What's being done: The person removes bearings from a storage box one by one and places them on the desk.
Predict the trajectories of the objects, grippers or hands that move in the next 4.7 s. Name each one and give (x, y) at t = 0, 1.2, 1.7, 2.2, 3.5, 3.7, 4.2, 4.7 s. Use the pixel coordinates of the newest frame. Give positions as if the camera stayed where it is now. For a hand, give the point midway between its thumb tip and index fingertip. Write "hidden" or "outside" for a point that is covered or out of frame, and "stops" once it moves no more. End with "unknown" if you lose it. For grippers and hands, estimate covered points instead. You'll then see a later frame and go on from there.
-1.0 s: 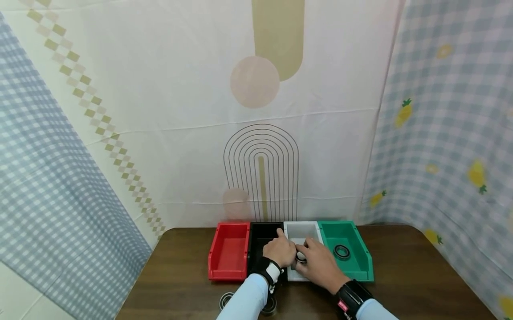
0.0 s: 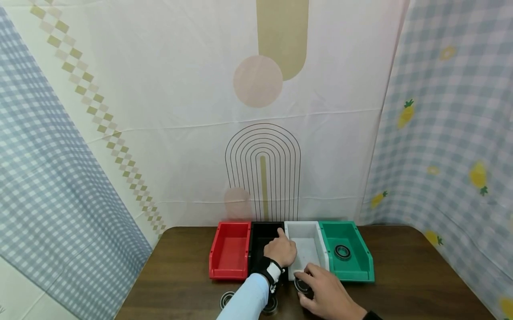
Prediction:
steel ball bearing with black seal: (304, 287) (307, 299) (308, 301) (308, 305) (312, 307) stops
left hand: (288, 235) (288, 235) (287, 234) (287, 234) (288, 234) (291, 236) (294, 279) (300, 278)
right hand: (298, 284) (303, 302) (302, 304) (304, 307) (303, 286) (319, 268) (360, 264) (359, 261)

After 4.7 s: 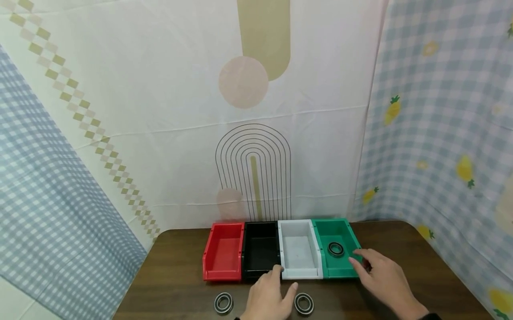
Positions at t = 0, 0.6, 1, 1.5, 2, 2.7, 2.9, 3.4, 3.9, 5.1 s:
left hand: (293, 276) (326, 234) (325, 236) stops
right hand: (351, 257) (349, 255) (350, 255) (347, 258) (345, 258) (340, 256) (338, 256) (332, 253) (333, 254) (332, 247)

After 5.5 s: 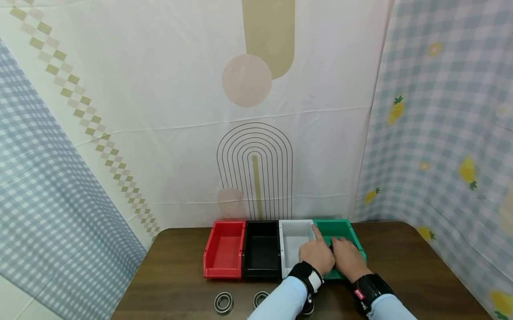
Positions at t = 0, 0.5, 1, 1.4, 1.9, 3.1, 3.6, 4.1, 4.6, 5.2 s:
steel ball bearing with black seal: (332, 249) (333, 249) (339, 253) (347, 266) (351, 284) (354, 302) stops
left hand: (321, 235) (321, 235) (321, 235) (321, 235) (321, 236) (321, 235) (320, 235) (322, 236) (321, 240) (284, 274)
right hand: (333, 245) (334, 243) (337, 252) (344, 265) (345, 281) (349, 304) (347, 302) (348, 304) (343, 294) (342, 293)

